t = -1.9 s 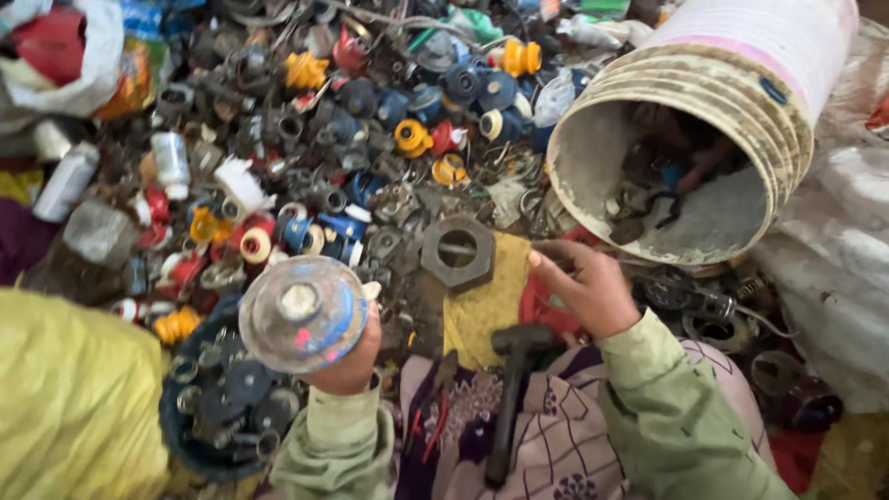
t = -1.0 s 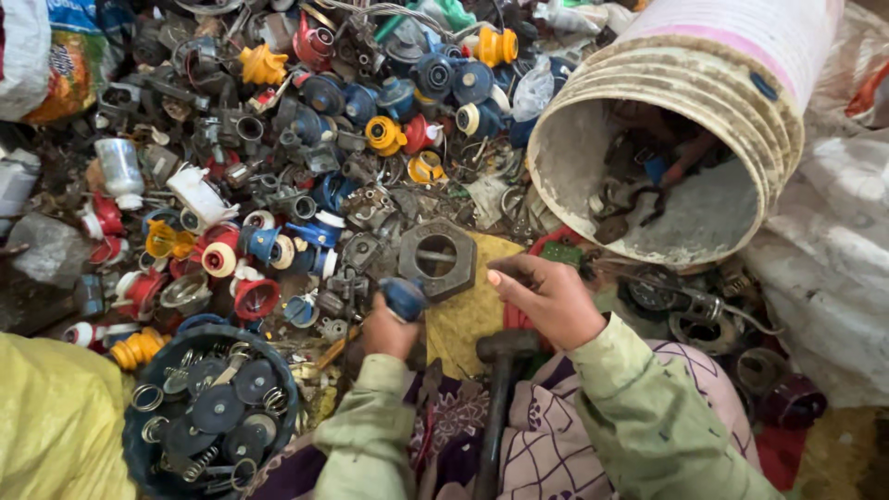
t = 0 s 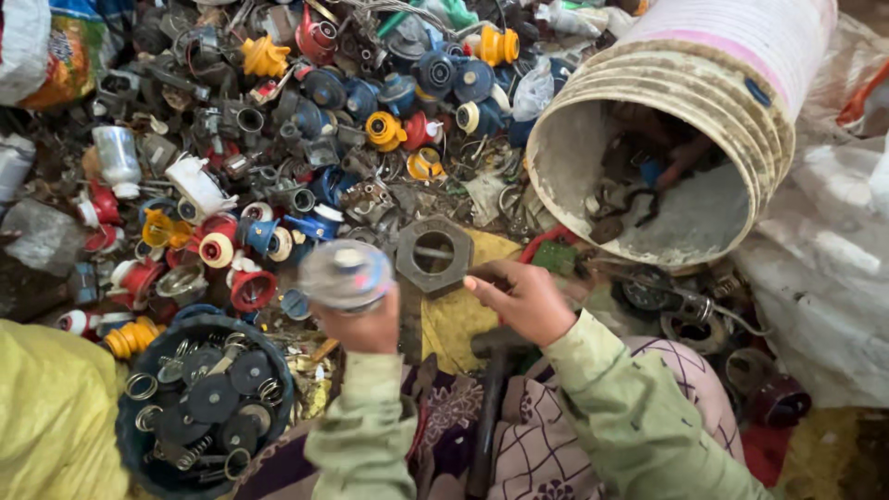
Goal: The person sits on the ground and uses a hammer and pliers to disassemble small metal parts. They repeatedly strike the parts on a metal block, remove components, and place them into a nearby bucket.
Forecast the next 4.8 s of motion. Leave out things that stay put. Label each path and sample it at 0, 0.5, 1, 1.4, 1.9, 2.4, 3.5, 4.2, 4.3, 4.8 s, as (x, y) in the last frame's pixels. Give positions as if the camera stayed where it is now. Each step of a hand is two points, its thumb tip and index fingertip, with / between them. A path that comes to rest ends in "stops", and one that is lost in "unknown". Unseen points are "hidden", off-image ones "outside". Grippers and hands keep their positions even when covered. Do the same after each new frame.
blue gas regulator body with cream knob: (344, 278) (388, 304) (395, 294) (436, 276) (442, 273) (442, 272) (438, 277) (447, 289) (446, 293) (451, 296)
hammer: (493, 392) (493, 392) (529, 393) (526, 359) (489, 271) (491, 283) (491, 290) (471, 287) (482, 288) (487, 280)
left hand: (396, 278)/(355, 264) (402, 338)/(410, 334) (418, 325)/(428, 318) (455, 297)/(425, 273) (459, 299)/(439, 289) (460, 297)/(439, 286) (454, 304)/(435, 291) (452, 310)/(426, 294) (450, 310)/(427, 295) (459, 321)/(432, 305)
right hand: (471, 285)/(476, 279) (477, 302)/(485, 299) (516, 383)/(526, 375) (513, 343)/(507, 353) (493, 304)/(504, 280) (488, 318)/(491, 308) (495, 294)/(504, 323) (478, 299)/(492, 320) (485, 303)/(499, 321) (495, 295)/(508, 315)

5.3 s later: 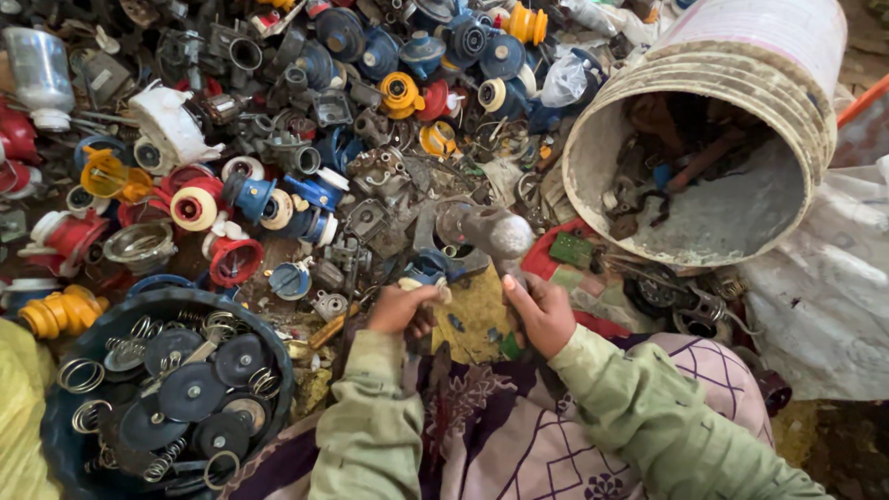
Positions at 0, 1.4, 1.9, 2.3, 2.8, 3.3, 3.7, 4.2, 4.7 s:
blue gas regulator body with cream knob: (424, 274) (433, 276) (417, 279) (422, 282) (417, 280) (417, 285) (391, 293) (356, 316) (368, 320)
hammer: (511, 269) (495, 269) (499, 266) (500, 273) (487, 273) (466, 282) (547, 308) (512, 396) (486, 432)
left hand: (436, 290)/(438, 302) (446, 294)/(443, 301) (442, 298)/(436, 307) (445, 300)/(433, 310) (443, 301)/(427, 313) (436, 304)/(409, 294) (399, 316)/(363, 280) (390, 340)/(356, 305) (404, 339)/(369, 298)
right hand: (508, 281)/(508, 304) (486, 281)/(495, 298) (496, 281)/(502, 304) (495, 286)/(499, 306) (485, 291)/(497, 316) (467, 298)/(494, 319) (528, 300)/(527, 291) (513, 417)/(508, 408) (475, 442)/(479, 416)

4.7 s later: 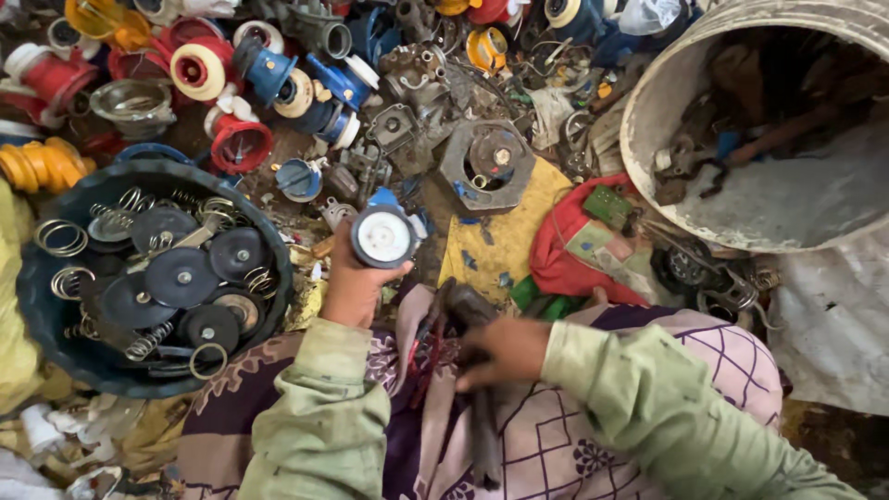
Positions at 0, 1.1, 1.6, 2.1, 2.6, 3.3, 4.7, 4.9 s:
blue gas regulator body with cream knob: (383, 236) (430, 255) (418, 264) stops
hammer: (479, 372) (433, 329) (433, 329) (433, 329) (484, 365) stops
bunch of broken blue metal fragments: hidden hidden hidden (391, 246) (395, 240) hidden (401, 230) (365, 215)
left hand: (410, 265)/(381, 216) (430, 270)/(420, 253) (415, 239)/(407, 234) (372, 211)/(395, 223) (419, 235)/(409, 231) (418, 274)/(396, 268) (377, 205)/(405, 213) (349, 193)/(373, 194)
right hand: (464, 379)/(471, 355) (474, 254)/(482, 244) (473, 256)/(482, 246) (440, 262)/(445, 246) (489, 421)/(474, 389) (484, 246)/(468, 225) (447, 228)/(452, 193) (434, 186)/(434, 171)

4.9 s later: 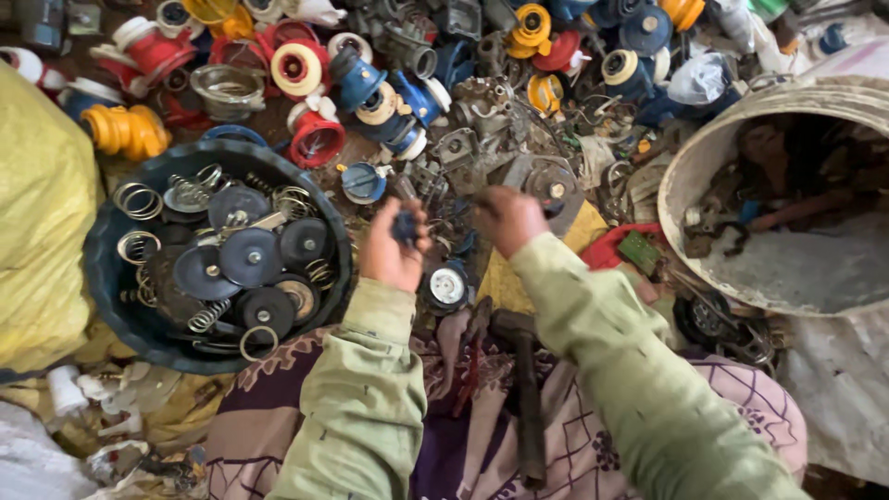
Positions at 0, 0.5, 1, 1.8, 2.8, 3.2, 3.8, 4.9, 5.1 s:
bunch of broken blue metal fragments: (404, 226) (407, 227) (404, 229) (418, 226) (428, 228) (441, 242) (432, 244) (453, 246) (453, 247)
small metal coil spring: (532, 210) (532, 210) (532, 210) (532, 210) (532, 210) hidden hidden (420, 192) (271, 243)
left hand: (392, 204)/(415, 208) (382, 206)/(400, 201) (380, 205)/(400, 205) (398, 202)/(419, 201) (415, 202)/(431, 207) (420, 210)/(436, 218) (418, 213)/(434, 218) (439, 212)/(451, 217) (438, 212)/(451, 215)
right hand: (473, 209)/(475, 195) (461, 207)/(461, 194) (452, 216)/(466, 200) (500, 248)/(486, 231) (532, 234)/(520, 218) (488, 238)/(491, 212) (550, 216)/(533, 205) (467, 188)/(457, 173) (449, 200)/(443, 184)

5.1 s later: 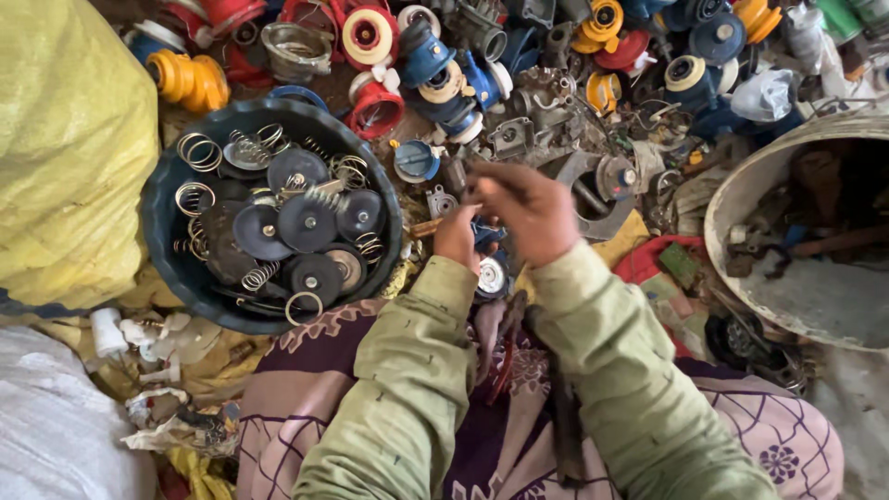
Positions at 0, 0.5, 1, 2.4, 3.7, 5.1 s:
round grey and blue regulator cap: (617, 176) (616, 179) (614, 281) (503, 261) hidden hidden
bunch of broken blue metal fragments: (486, 237) (486, 232) (487, 260) hidden hidden hidden
left hand: (475, 200)/(487, 205) (476, 200)/(486, 207) (481, 226)/(500, 239) (467, 221)/(508, 235) (17, 32)/outside (515, 271)/(510, 233)
right hand: (498, 189)/(493, 172) (619, 182)/(628, 161) (626, 282)/(610, 267) (596, 247)/(591, 233) (615, 258)/(621, 238) (523, 271)/(529, 258)

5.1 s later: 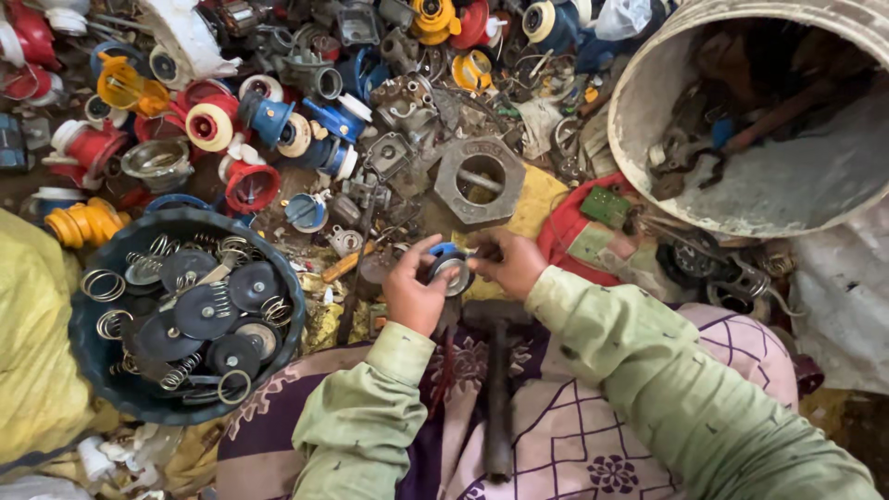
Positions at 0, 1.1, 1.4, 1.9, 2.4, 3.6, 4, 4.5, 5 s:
blue gas regulator body with cream knob: (446, 271) (453, 274) (447, 265) (445, 261) (454, 261) (467, 261) (469, 262) (465, 277) (461, 282)
left hand: (456, 270)/(437, 237) (461, 277)/(449, 242) (448, 271)/(439, 249) (422, 259)/(416, 250) (429, 255)/(427, 250) (476, 284)/(439, 238) (465, 276)/(444, 237) (454, 269)/(452, 266) (441, 268)/(439, 264)
right hand: (472, 265)/(474, 250) (472, 261)/(479, 260) (488, 252)/(483, 244) (484, 222)/(477, 239) (480, 230)/(469, 258) (473, 245)/(485, 267) (485, 231)/(480, 259) (484, 231)/(485, 274) (474, 246)/(473, 278)

